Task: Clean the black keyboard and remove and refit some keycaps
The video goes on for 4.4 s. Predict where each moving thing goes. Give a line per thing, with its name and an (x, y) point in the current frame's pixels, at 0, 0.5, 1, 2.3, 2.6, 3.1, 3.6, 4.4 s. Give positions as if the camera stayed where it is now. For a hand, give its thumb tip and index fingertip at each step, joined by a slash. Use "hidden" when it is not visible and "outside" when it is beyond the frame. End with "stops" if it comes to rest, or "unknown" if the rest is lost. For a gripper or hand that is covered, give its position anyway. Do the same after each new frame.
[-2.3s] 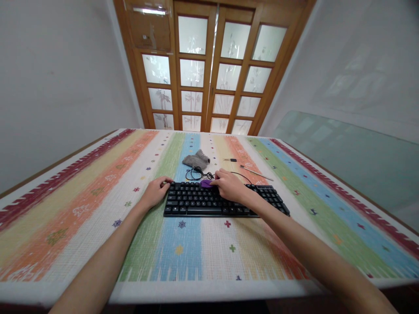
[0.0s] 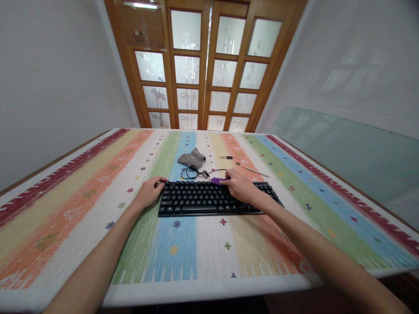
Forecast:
purple cleaning cloth: (217, 181) (219, 181) (223, 182) (232, 178) (229, 182) (231, 180) (233, 180) (239, 178)
right hand: (228, 183)/(219, 185) (230, 183)/(221, 183) (231, 185)/(224, 183) (239, 178)/(236, 180) (234, 183)/(229, 185) (239, 181)/(235, 183) (239, 183)/(235, 186) (246, 179)/(242, 181)

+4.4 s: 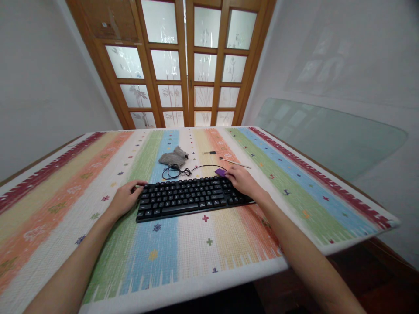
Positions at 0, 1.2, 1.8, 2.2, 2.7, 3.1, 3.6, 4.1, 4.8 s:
purple cleaning cloth: (221, 173) (224, 173) (227, 171) (212, 167) (154, 181) (142, 186) (144, 186) (145, 186) (150, 185)
right hand: (228, 173)/(225, 175) (231, 175)/(229, 178) (234, 170)/(232, 172) (219, 167)/(217, 169) (162, 181)/(162, 183) (146, 191)/(147, 193) (149, 189)/(150, 189) (151, 191)/(152, 192) (156, 190)/(156, 191)

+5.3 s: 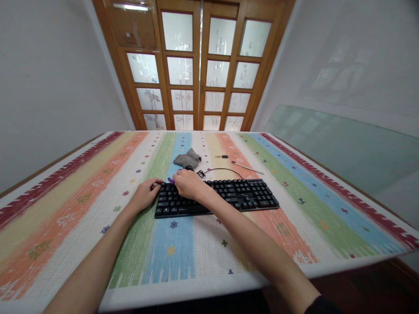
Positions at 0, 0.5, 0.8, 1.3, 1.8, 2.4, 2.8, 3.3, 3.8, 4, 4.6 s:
purple cleaning cloth: (171, 181) (174, 183) (177, 181) (178, 183) (179, 182) (187, 179) (188, 182) (191, 181) (193, 182) (199, 178) (197, 182)
right hand: (177, 185)/(176, 185) (180, 188)/(178, 190) (183, 186)/(182, 187) (187, 187)/(187, 190) (187, 186)/(185, 188) (193, 181)/(192, 182) (194, 187)/(193, 188) (198, 182)/(197, 183) (201, 187)/(200, 188) (204, 180)/(203, 181) (206, 187)/(204, 189)

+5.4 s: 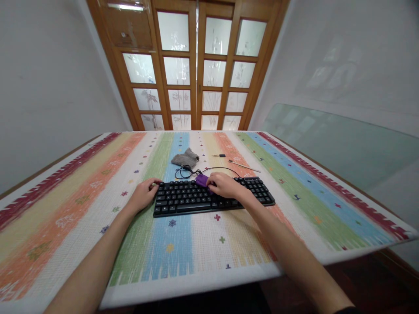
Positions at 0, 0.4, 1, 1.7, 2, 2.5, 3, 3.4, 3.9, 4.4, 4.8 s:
purple cleaning cloth: (202, 180) (205, 178) (208, 179) (211, 180) (214, 178) (214, 179) (221, 177) (220, 178) (225, 178) (228, 179) (231, 178)
right hand: (210, 187)/(206, 188) (213, 181)/(211, 182) (217, 183)/(214, 184) (218, 185)/(216, 188) (222, 182)/(220, 183) (222, 185)/(220, 188) (228, 180)/(226, 182) (226, 185)/(223, 188) (233, 183)/(231, 186) (236, 185)/(232, 187) (240, 180)/(238, 183)

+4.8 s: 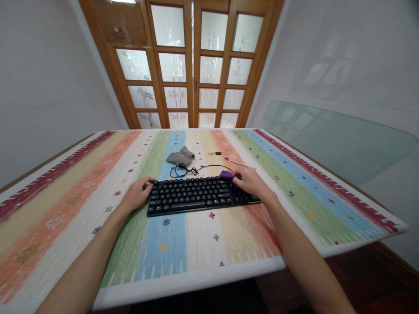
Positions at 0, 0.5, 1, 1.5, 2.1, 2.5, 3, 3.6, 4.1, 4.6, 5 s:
purple cleaning cloth: (227, 175) (230, 175) (236, 169) (235, 175) (239, 174) (246, 167) (241, 175) (245, 174) (260, 169) (251, 174) (227, 175)
right hand: (235, 178)/(233, 180) (237, 182)/(234, 185) (243, 173)/(240, 174) (243, 178)/(243, 181) (246, 180)/(245, 183) (253, 171)/(251, 172) (249, 180)/(250, 183) (253, 178)/(252, 180) (265, 170)/(262, 171) (258, 177)/(257, 180) (235, 178)/(232, 179)

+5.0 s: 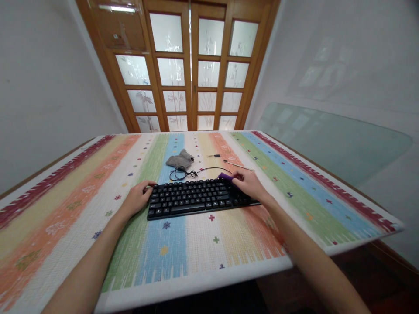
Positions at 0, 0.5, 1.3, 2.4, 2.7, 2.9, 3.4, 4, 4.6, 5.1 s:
purple cleaning cloth: (226, 177) (170, 188) (155, 190) (159, 190) (160, 190) (161, 190) (164, 189) (170, 189) (172, 189) (180, 188)
right hand: (233, 180)/(231, 181) (178, 195)/(175, 197) (159, 198)/(158, 199) (163, 196)/(158, 197) (166, 198)/(162, 198) (166, 196)/(164, 197) (170, 195)/(168, 195) (179, 194)/(174, 194) (179, 193)/(178, 193) (188, 191)/(182, 193)

